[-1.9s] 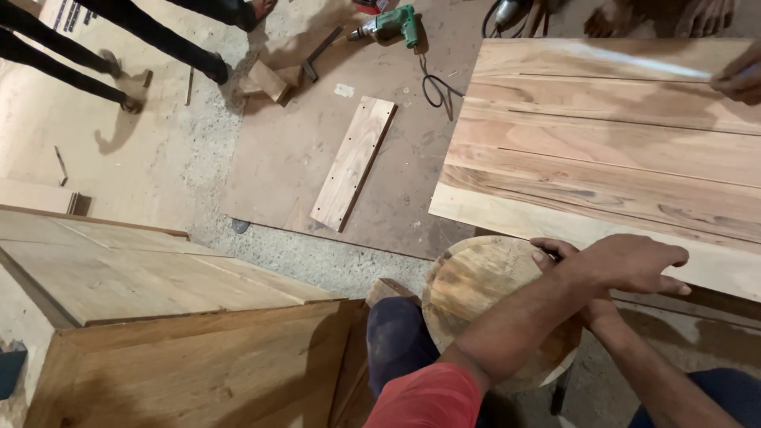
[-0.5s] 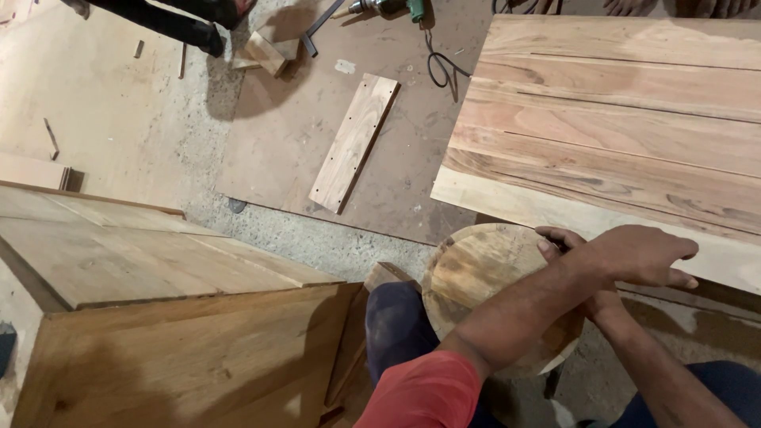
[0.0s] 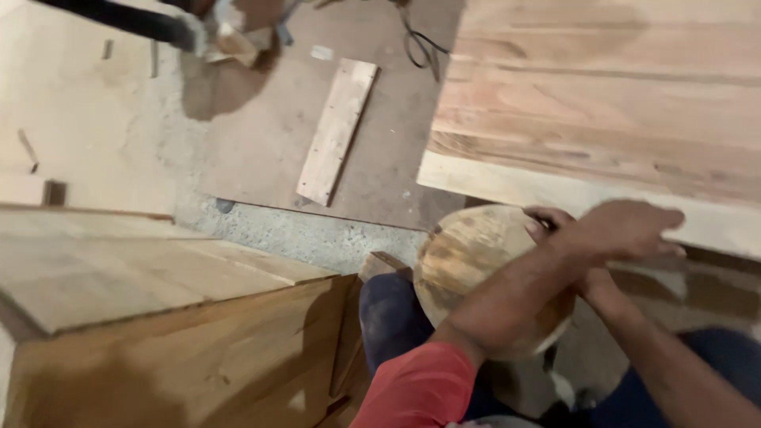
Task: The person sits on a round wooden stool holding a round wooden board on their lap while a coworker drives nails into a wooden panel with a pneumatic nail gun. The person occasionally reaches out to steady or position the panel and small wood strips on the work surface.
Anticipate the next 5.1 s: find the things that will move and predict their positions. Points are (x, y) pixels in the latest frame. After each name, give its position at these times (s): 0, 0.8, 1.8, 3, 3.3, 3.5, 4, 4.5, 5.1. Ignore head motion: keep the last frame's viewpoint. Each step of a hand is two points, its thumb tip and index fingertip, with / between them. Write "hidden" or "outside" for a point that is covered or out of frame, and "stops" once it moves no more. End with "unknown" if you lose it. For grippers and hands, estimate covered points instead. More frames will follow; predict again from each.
round wooden board: (493, 281) (498, 260) (510, 261) (506, 270) stops
left hand: (680, 253)/(670, 227) (675, 254)/(662, 228) (669, 261)/(659, 232) (671, 261)/(658, 235) (668, 261)/(656, 234) (668, 261)/(656, 234) stops

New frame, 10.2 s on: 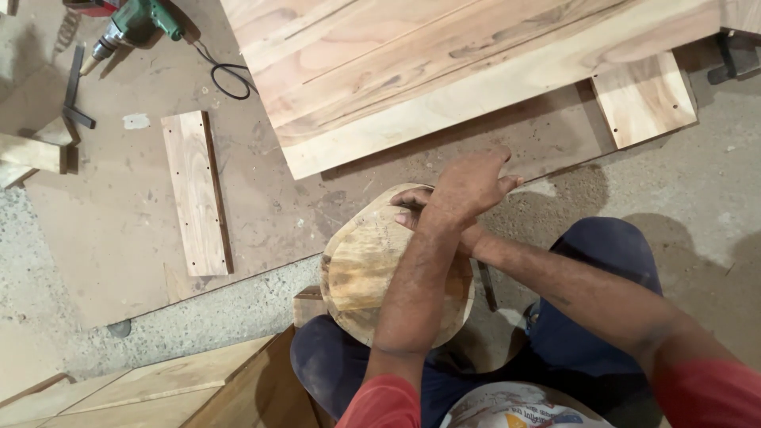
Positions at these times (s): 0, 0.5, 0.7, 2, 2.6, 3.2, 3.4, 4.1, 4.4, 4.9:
left hand: (521, 183)/(504, 160) (520, 184)/(506, 158) (520, 184)/(506, 158) (523, 184)/(506, 159) (523, 184)/(507, 157) (532, 197)/(526, 169) (537, 216)/(534, 189) (533, 209)/(527, 179) stops

